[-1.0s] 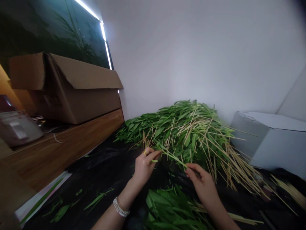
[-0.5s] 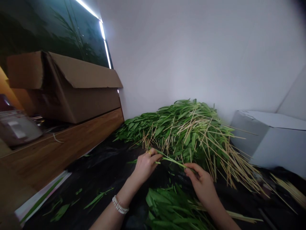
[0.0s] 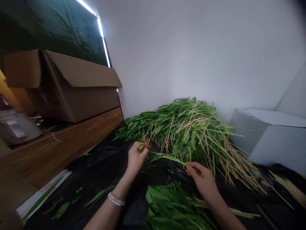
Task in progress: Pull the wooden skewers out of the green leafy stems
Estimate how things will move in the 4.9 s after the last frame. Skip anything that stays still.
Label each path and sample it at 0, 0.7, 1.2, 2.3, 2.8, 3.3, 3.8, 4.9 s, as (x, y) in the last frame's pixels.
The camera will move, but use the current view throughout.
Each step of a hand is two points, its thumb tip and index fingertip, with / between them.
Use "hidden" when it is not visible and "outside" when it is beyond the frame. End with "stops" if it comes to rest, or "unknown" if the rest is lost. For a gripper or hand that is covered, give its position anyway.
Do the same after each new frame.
green leafy stalk: (170, 158) (170, 159) (171, 163) (170, 164) (173, 170) (180, 163) (187, 158) (185, 156)
small bunch of green leaves: (172, 206) (172, 206) (172, 206) (172, 206) (172, 206) (172, 206) (167, 198) (180, 213)
left hand: (146, 149)/(149, 149) (149, 147)/(149, 146) (162, 163)/(166, 160) (155, 153)/(156, 153) (168, 174)/(169, 169) (137, 141)/(140, 143) outside/(221, 225) outside/(165, 208)
right hand: (186, 166)/(183, 166) (185, 166)/(182, 167) (184, 168)/(180, 169) (180, 170)/(179, 175) (179, 173)/(177, 175) (184, 166)/(182, 170) (191, 160)/(187, 162) (193, 160)/(187, 158)

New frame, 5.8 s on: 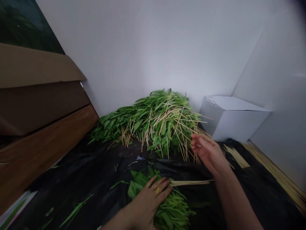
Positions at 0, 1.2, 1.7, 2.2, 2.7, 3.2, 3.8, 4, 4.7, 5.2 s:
small bunch of green leaves: (162, 201) (163, 206) (163, 206) (162, 206) (161, 207) (148, 172) (152, 204) (142, 200) stops
small bundle of wooden skewers: (188, 183) (183, 177) (183, 170) (191, 184) (191, 171) (193, 172) (197, 183) stops
left hand: outside/(174, 188) outside/(171, 197) outside/(170, 198) (162, 226)/(169, 201) (159, 219)/(164, 202) (139, 177)/(144, 165) (146, 220)/(156, 184) (142, 165)/(144, 165) (145, 170)/(146, 166) (147, 157)/(150, 158)
right hand: (197, 139)/(191, 137) (194, 180)/(189, 181) (201, 179)/(191, 176) (176, 184)/(171, 187) (176, 173)/(171, 172) (176, 172)/(173, 175) (165, 164)/(163, 167) (160, 168)/(159, 169) (155, 168)/(151, 165) (150, 161)/(147, 161)

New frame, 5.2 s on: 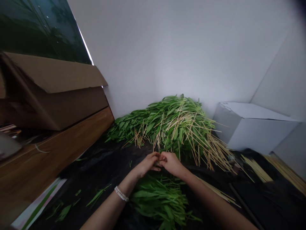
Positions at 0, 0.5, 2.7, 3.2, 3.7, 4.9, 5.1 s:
small bunch of green leaves: (160, 199) (160, 199) (160, 199) (160, 199) (160, 199) (151, 199) (151, 197)
small bundle of wooden skewers: (209, 187) hidden (180, 172) (194, 176) (188, 178) (204, 188) (204, 188)
single wooden skewer: hidden hidden hidden hidden hidden (204, 176) (189, 173)
left hand: (160, 158)/(162, 159) (123, 167)/(124, 173) (64, 178)/(62, 181) unknown
right hand: (162, 163)/(159, 162) (169, 170)/(165, 170) (192, 183)/(188, 184) (213, 185)/(211, 185) (206, 182)/(207, 188) (222, 193)/(223, 198) (200, 188)/(198, 192)

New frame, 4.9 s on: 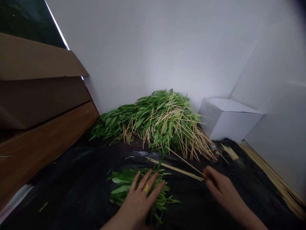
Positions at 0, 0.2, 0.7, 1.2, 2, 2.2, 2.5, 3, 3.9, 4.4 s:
small bunch of green leaves: (141, 193) (141, 191) (141, 187) (146, 183) (144, 178) (141, 178) (138, 185) stops
single wooden skewer: (191, 165) (178, 164) (177, 171) (185, 166) (159, 151) (162, 150) (162, 151) (162, 156) (160, 157) (160, 158)
long green leaf: hidden hidden hidden hidden hidden hidden hidden (147, 167) (134, 160) (137, 161)
left hand: (153, 221)/(164, 182) (151, 214)/(160, 179) (143, 198)/(161, 179) (138, 189)/(147, 169) (147, 171)/(153, 162) (145, 177)/(149, 165) (143, 156)/(145, 157) (151, 167)/(152, 164) (139, 147)/(140, 144) (141, 150)/(142, 147)
right hand: (206, 178)/(206, 182) (187, 177)/(185, 180) (187, 181)/(188, 188) (192, 173)/(191, 179) (164, 155)/(162, 159) (167, 155)/(165, 159) (167, 157)/(165, 158) (167, 160)/(163, 158) (167, 163)/(162, 157) (167, 164)/(161, 157)

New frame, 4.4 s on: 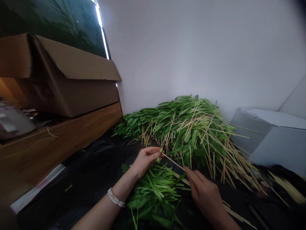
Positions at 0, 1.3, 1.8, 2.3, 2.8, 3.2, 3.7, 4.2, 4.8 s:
single wooden skewer: (182, 168) (182, 169) (182, 172) (182, 172) (181, 173) (181, 173) (185, 170) (195, 164) (198, 163)
long green leaf: (156, 165) (154, 165) (157, 166) (157, 167) (158, 167) (159, 168) (161, 171) (175, 162) (178, 159)
left hand: (162, 154)/(162, 150) (164, 158)/(163, 152) (164, 157)/(164, 157) (165, 159)/(165, 158) (166, 160)/(166, 159) (167, 161)/(166, 161) (163, 155)/(161, 157) (168, 170)/(168, 172) (165, 176)/(165, 174)
right hand: (191, 178)/(183, 167) (191, 179)/(183, 168) (188, 180)/(181, 171) (189, 181)/(181, 171) (188, 181)/(181, 172) (187, 181)/(180, 172) (191, 177)/(184, 169) (199, 170)/(195, 166) (202, 170)/(197, 164)

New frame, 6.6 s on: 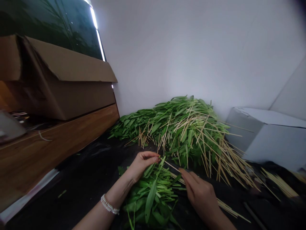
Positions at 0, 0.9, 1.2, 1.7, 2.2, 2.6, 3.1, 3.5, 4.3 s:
single wooden skewer: (179, 171) (178, 172) (179, 172) (179, 173) (178, 174) (176, 176) (176, 172) (176, 174) (175, 177)
long green leaf: (150, 171) (149, 171) (149, 172) (149, 172) (150, 174) (150, 175) (152, 172) (152, 174) (154, 180)
left hand: (159, 159)/(159, 157) (159, 159)/(159, 157) (160, 160)/(159, 157) (160, 160)/(159, 159) (162, 163)/(163, 161) (163, 166)/(164, 166) (161, 162)/(162, 158) (160, 162)/(159, 161) (165, 171)/(165, 169)
right hand: (186, 179)/(179, 170) (185, 180)/(178, 170) (186, 180)/(179, 170) (185, 181)/(178, 171) (184, 182)/(176, 172) (183, 183)/(175, 173) (184, 181)/(176, 171) (183, 183)/(175, 173) (181, 184)/(173, 174)

